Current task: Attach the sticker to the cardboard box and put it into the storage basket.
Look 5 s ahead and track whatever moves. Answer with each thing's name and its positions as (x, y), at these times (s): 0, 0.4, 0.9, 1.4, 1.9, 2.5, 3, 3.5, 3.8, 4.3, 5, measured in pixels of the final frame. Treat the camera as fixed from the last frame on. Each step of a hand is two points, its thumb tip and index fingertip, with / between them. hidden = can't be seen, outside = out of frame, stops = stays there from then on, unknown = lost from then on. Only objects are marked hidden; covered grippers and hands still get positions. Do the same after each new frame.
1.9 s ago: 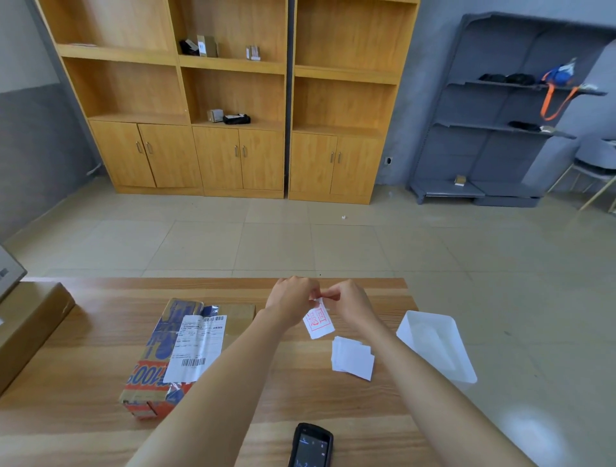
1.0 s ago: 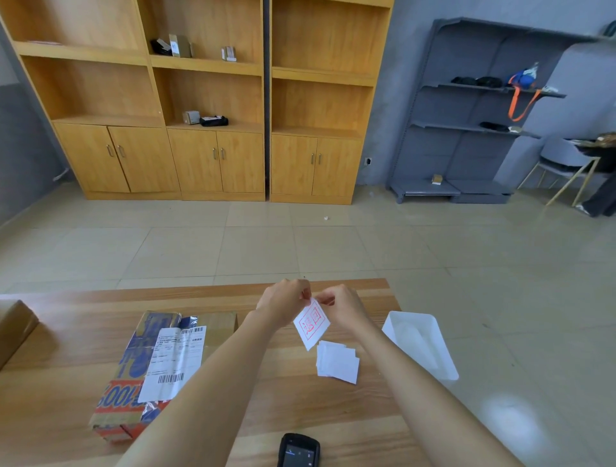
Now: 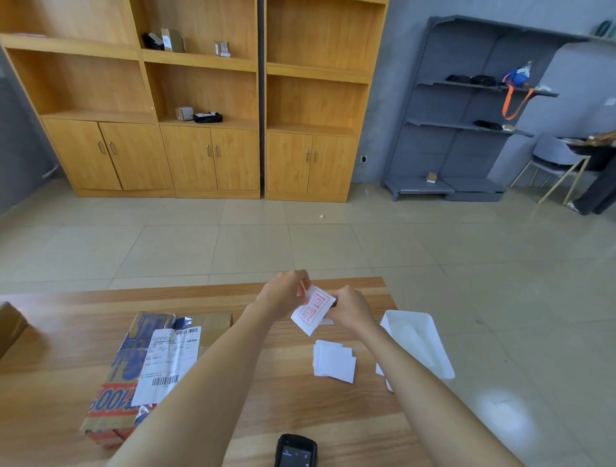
white sticker with red characters: (313, 310) (310, 301) (304, 305) (297, 297) (289, 289) (314, 291) (371, 311) (374, 319) (371, 319) (364, 318) (277, 339)
translucent sticker backing paper: (326, 320) (313, 323) (315, 328) (314, 319) (311, 313) (341, 322) (412, 333) (420, 337) (419, 341) (415, 345) (415, 345)
left hand: (304, 297)/(306, 288) (303, 296)/(304, 286) (297, 282)/(298, 280) (283, 268)/(283, 272) (272, 261)/(270, 265) (304, 269)/(301, 273) (364, 289)/(361, 289) (371, 295)/(366, 295) (369, 296)/(363, 295) (358, 293)/(355, 292) (270, 309)/(272, 306)
right hand: (320, 307)/(333, 317) (303, 308)/(322, 320) (308, 309)/(336, 317) (318, 313)/(326, 325) (325, 316)/(334, 326) (354, 327)/(368, 333) (417, 337)/(433, 348) (425, 341)/(437, 350) (427, 337)/(430, 347) (408, 324)/(409, 325) (285, 327)/(285, 323)

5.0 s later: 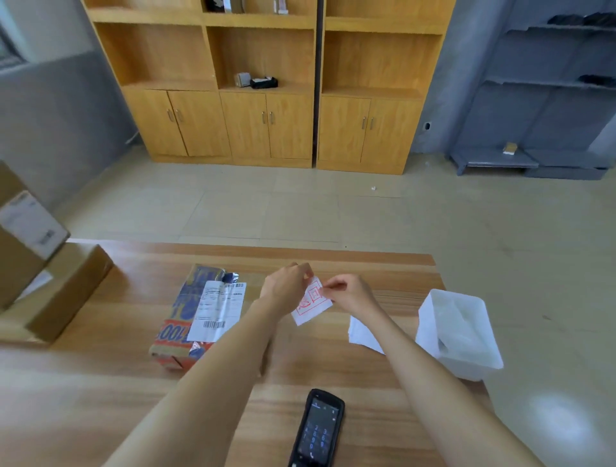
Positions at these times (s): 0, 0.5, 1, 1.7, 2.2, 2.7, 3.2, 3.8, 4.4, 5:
white sticker with red characters: (312, 302) (235, 304) (232, 326) (241, 342) (241, 342) (241, 343) (238, 343) (235, 344) (241, 344) (241, 344)
left hand: (307, 274)/(309, 271) (202, 298)/(206, 286) (210, 330)/(206, 315) (221, 343)/(212, 327) (220, 338)/(213, 322) (222, 340)/(215, 316) (230, 338)/(238, 309) (226, 346)/(232, 319) (214, 346)/(225, 329) (174, 322)/(157, 312)
right hand: (320, 292)/(320, 289) (242, 300)/(243, 298) (243, 327)/(243, 326) (254, 341)/(251, 341) (255, 337)/(256, 338) (254, 335)/(263, 336) (240, 347)/(248, 318) (236, 344)/(245, 322) (253, 345)/(263, 321) (244, 323)/(271, 317)

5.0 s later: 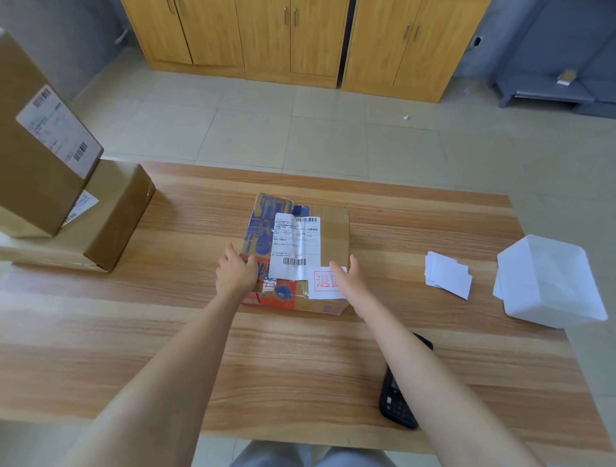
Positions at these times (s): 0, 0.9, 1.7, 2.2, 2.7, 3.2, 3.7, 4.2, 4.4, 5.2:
white sticker with red characters: (325, 283) (285, 261) outside outside outside outside outside outside outside outside
cardboard box with blue and red print: (295, 253) (238, 238) outside outside outside outside outside outside outside outside
left hand: (251, 256)/(227, 244) (183, 261)/(170, 258) outside outside outside outside outside outside outside outside
right hand: (329, 262)/(351, 256) (279, 239)/(297, 217) outside outside outside outside outside outside outside outside

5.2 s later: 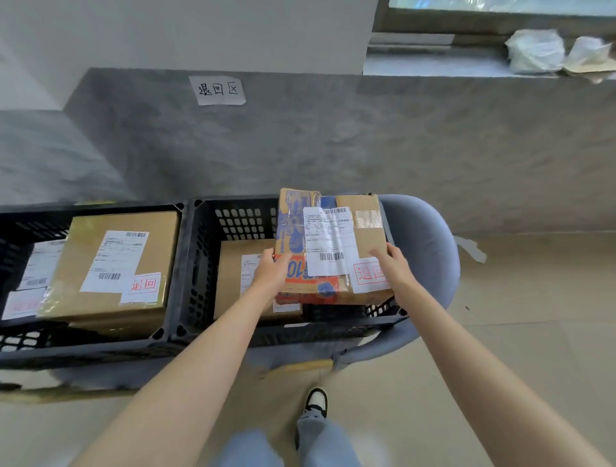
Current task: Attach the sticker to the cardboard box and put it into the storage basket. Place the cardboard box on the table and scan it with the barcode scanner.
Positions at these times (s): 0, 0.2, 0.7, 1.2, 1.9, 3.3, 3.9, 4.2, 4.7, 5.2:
white sticker with red characters: (369, 274) (371, 266) (369, 259) (366, 261) (368, 261) (373, 263) (365, 302) (360, 330) hidden hidden
cardboard box with blue and red print: (330, 246) (336, 250) (338, 255) (337, 257) (335, 258) (337, 251) (347, 242) stops
left hand: (290, 248)/(285, 252) (301, 247)/(298, 252) (308, 246)/(303, 249) (309, 250)/(302, 253) (313, 255)/(301, 257) (326, 248)/(317, 230) (392, 325)/(401, 309) outside unknown
right hand: (371, 250)/(376, 244) (372, 248)/(378, 244) (371, 248)/(380, 243) (368, 248)/(380, 246) (384, 245)/(382, 250) (390, 247)/(404, 240) (471, 406)/(500, 397) outside unknown

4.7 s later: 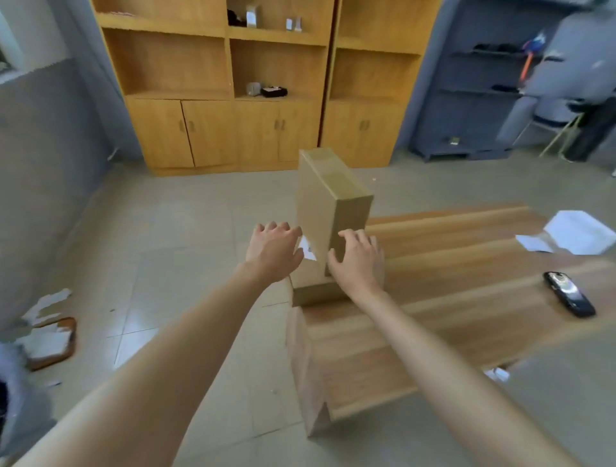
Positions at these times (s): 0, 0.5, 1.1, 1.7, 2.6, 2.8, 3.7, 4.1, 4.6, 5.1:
plain brown box with corner shipping label: (332, 205) (332, 205) (332, 205) (332, 205) (332, 205) (332, 205) (338, 210) (377, 187) (433, 222) (460, 251)
left hand: (304, 245)/(300, 229) (464, 276)/(456, 260) (559, 244)/(551, 233) (495, 207)/(482, 197) (425, 210)/(409, 204) (411, 206)/(392, 191) (368, 198)/(341, 187) (403, 174)/(387, 183) (451, 215)/(417, 231) (480, 259)/(446, 267)
right hand: (333, 247)/(341, 232) (519, 285)/(526, 273) (612, 261)/(614, 254) (532, 209)/(529, 202) (451, 198)/(441, 189) (439, 200)/(429, 189) (399, 206)/(390, 192) (426, 195)/(419, 185) (471, 223)/(471, 219) (497, 254)/(497, 246)

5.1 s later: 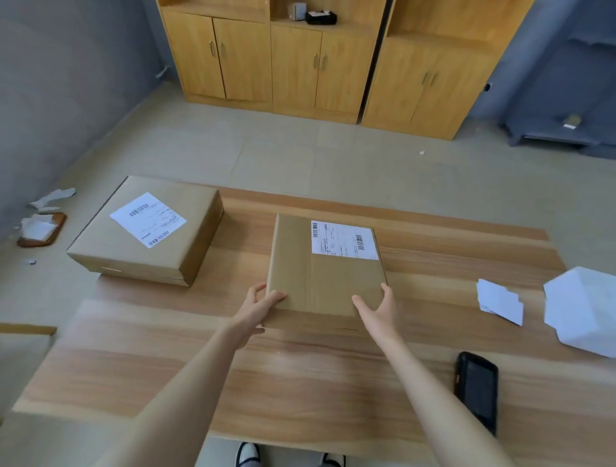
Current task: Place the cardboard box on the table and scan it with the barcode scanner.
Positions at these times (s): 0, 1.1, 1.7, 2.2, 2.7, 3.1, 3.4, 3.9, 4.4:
plain brown box with corner shipping label: (325, 272) (328, 283) (341, 263) (347, 282) stops
black handheld barcode scanner: (477, 390) (477, 390) (477, 390) (477, 390) (477, 390) (477, 390) (477, 390) (486, 403) (479, 397)
left hand: (290, 294)/(272, 287) (308, 295)/(295, 333) (318, 253)/(286, 254) (326, 265)/(299, 252) (325, 276)/(297, 248) (350, 309)/(335, 274) (359, 336)/(345, 297) (351, 352)/(337, 320) (349, 354)/(333, 321)
right hand: (355, 296)/(382, 283) (320, 252)/(328, 226) (368, 257)/(393, 233) (378, 301)/(411, 280) (375, 301)/(405, 282) (415, 332)/(441, 312) (438, 376)/(465, 357) (458, 421)/(506, 403) (452, 420)/(506, 398)

